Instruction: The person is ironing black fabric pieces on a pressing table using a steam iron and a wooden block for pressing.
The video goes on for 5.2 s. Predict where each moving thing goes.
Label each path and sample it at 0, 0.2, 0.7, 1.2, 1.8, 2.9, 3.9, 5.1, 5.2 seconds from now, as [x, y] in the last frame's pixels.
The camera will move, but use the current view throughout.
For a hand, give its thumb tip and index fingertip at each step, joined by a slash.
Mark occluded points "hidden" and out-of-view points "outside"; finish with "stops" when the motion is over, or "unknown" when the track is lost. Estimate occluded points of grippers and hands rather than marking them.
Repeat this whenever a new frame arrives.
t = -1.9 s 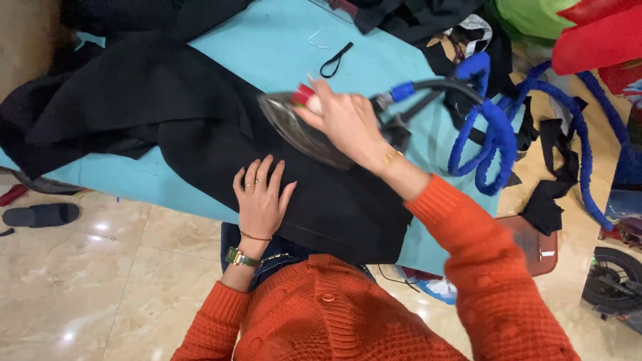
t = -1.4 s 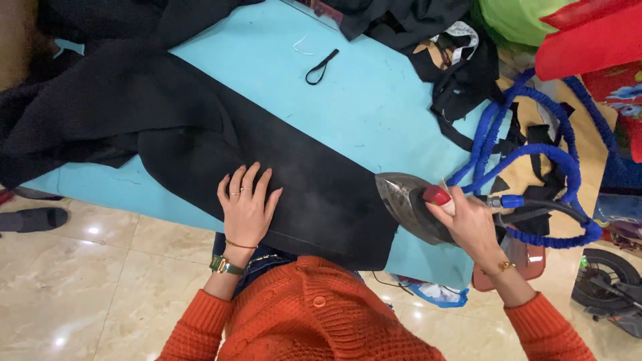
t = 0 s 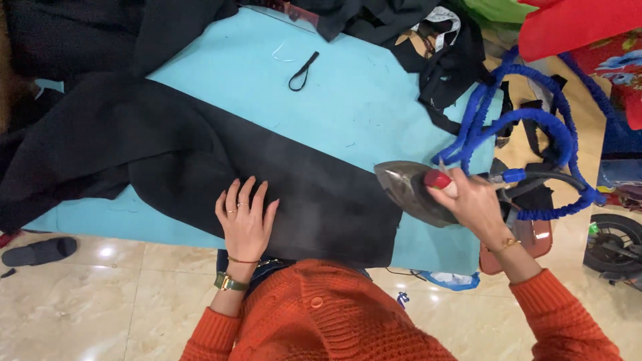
steam iron with red handle and blue hose: [433, 194] [444, 176] [425, 128] [425, 128] [425, 128] [425, 128] [425, 128] [221, 132] [205, 124]
black fabric garment piece: [191, 160] [192, 161] [203, 167] [166, 173] [368, 203] [355, 245] [255, 193] [218, 189] [219, 185]
left hand: [278, 200]/[266, 184] [279, 198]/[269, 182] [190, 89]/[197, 91] [260, 181]/[255, 178] [263, 215]/[258, 219] [188, 268]/[197, 262] [231, 150]/[219, 120] [254, 224]/[226, 199] [255, 223]/[227, 199]
right hand: [428, 191]/[449, 180] [435, 164]/[458, 156] [364, 113]/[379, 74] [270, 202]/[259, 165] [536, 261]/[533, 253] unknown

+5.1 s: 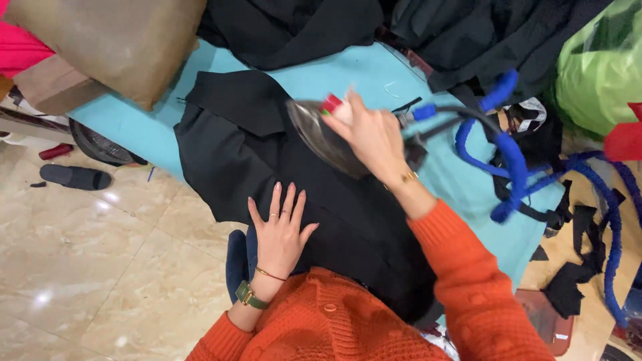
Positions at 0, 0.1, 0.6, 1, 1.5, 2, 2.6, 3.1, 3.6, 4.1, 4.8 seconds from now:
steam iron with red handle and blue hose: [344, 135] [333, 124] [410, 194] [374, 162] [383, 170] [431, 187] [454, 146] stops
black fabric garment piece: [296, 180] [299, 178] [313, 179] [304, 179] [313, 184] [318, 184] [322, 193] [329, 197] [332, 201] [365, 229] [348, 230]
left hand: [318, 223]/[305, 192] [319, 223]/[305, 192] [331, 227]/[321, 195] [329, 230]/[320, 199] [332, 232]/[325, 201] [340, 236]/[338, 208] [257, 85]/[255, 73] [259, 80]/[255, 70] [236, 77]/[244, 68] [268, 110]/[260, 108] [240, 100]/[237, 100]
right hand: [322, 122]/[346, 105] [309, 104]/[335, 92] [403, 188]/[426, 174] [360, 153]/[387, 139] [368, 164]/[387, 140] [427, 180]/[454, 175] [473, 198]/[490, 189] [464, 247]/[461, 246] [467, 250]/[460, 248] [545, 291]/[541, 292] [532, 316]/[529, 314]

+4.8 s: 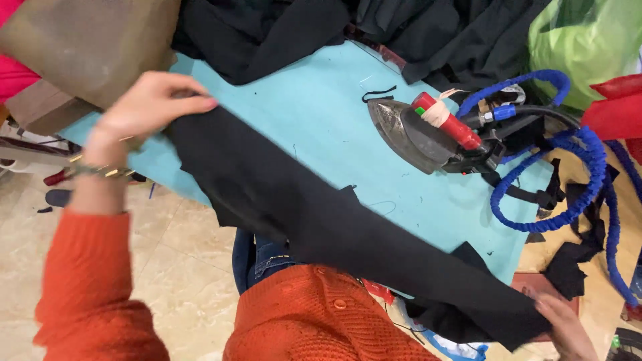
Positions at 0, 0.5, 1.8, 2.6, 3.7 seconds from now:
steam iron with red handle and blue hose: [429, 133] [429, 133] [346, 149] [369, 171] [375, 97]
black fabric garment piece: [336, 226] [340, 221] [320, 201] [325, 208] [323, 198]
left hand: [216, 106]/[215, 107] [257, 97]/[255, 96] [262, 130]/[255, 133] [261, 128]/[253, 133] [268, 122]/[252, 113]
right hand: [536, 302]/[535, 301] [508, 234]/[519, 229] [326, 142]/[342, 124] [347, 163]/[368, 154] [404, 99]/[422, 63]

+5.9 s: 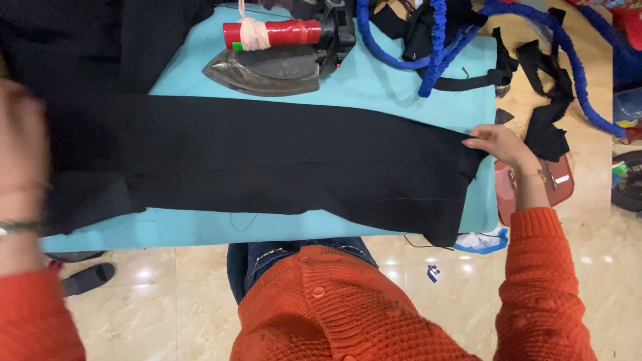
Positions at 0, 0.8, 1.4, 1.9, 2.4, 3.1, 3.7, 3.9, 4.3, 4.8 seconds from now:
black fabric garment piece: [241, 160] [244, 158] [244, 169] [243, 167] [242, 177] [247, 180] [256, 184] [246, 180] [189, 228] [191, 192]
left hand: [33, 99]/[27, 90] [202, 198]/[195, 191] [174, 216]/[158, 215] [176, 217]/[202, 189] [159, 238]/[196, 207] [219, 219]/[211, 212] [405, 155]/[407, 154] [342, 143]/[347, 137] [105, 216]/[89, 216] [189, 153]/[174, 138]
right hand: [462, 145]/[467, 139] [466, 195]/[480, 189] [478, 210]/[476, 209] [490, 207]/[481, 190] [504, 203]/[505, 196] [484, 214]/[485, 205] [488, 238]/[490, 236] [499, 235]/[505, 233] [431, 225]/[434, 218] [373, 165]/[375, 154]

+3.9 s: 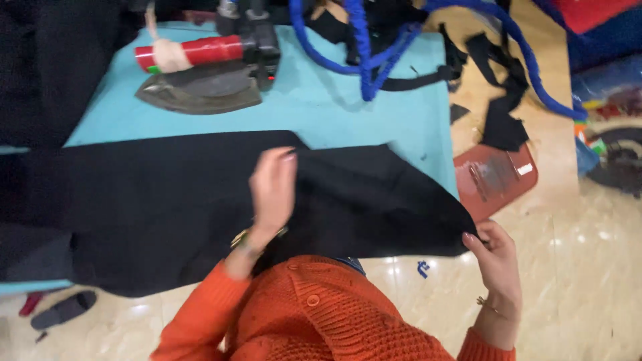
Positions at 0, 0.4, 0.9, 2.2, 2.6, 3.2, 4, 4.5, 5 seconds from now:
black fabric garment piece: [196, 206] [125, 267] [142, 222] [107, 218] [114, 227] [101, 229] [109, 227] [111, 235] [106, 228]
left hand: [289, 159]/[293, 152] [35, 262]/[14, 265] [135, 182]/[116, 168] [151, 132]/[128, 112] [133, 142]/[136, 136] [172, 159]/[126, 150] [250, 188]/[230, 166] [249, 188]/[216, 170] [281, 183]/[221, 172]
right hand: [465, 235]/[471, 231] [389, 234]/[392, 226] [334, 175]/[334, 163] [318, 168]/[319, 165] [326, 178]/[321, 179] [325, 191]/[317, 191] [322, 198]/[312, 192] stops

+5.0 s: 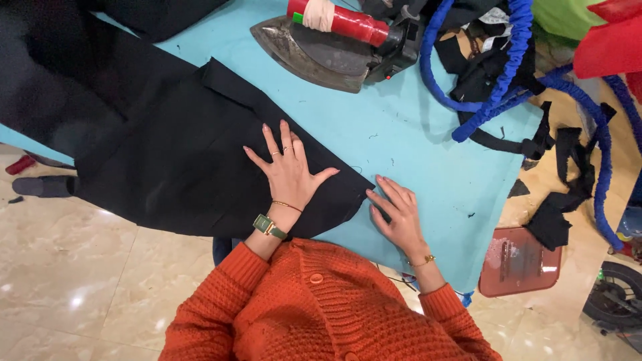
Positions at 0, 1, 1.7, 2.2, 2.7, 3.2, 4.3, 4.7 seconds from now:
steam iron with red handle and blue hose: [329, 46] [348, 90] [404, 194] [350, 157] [334, 144] [317, 129] [251, 64] [278, 96]
black fabric garment piece: [166, 135] [165, 135] [164, 133] [159, 143] [150, 135] [149, 133] [131, 136] [134, 132]
left hand: [337, 172]/[291, 135] [337, 170]/[290, 135] [335, 173]/[290, 136] [263, 130]/[262, 112] [250, 108]/[241, 87] [242, 100]/[237, 78] [182, 80]/[180, 65] [188, 95]/[181, 81]
right hand: [370, 206]/[365, 192] [324, 79]/[343, 64] [394, 202]/[406, 181] [336, 162]/[351, 140] [317, 147]/[331, 122] [298, 128]/[315, 107] [208, 37]/[240, 25] [243, 76]/[267, 65]

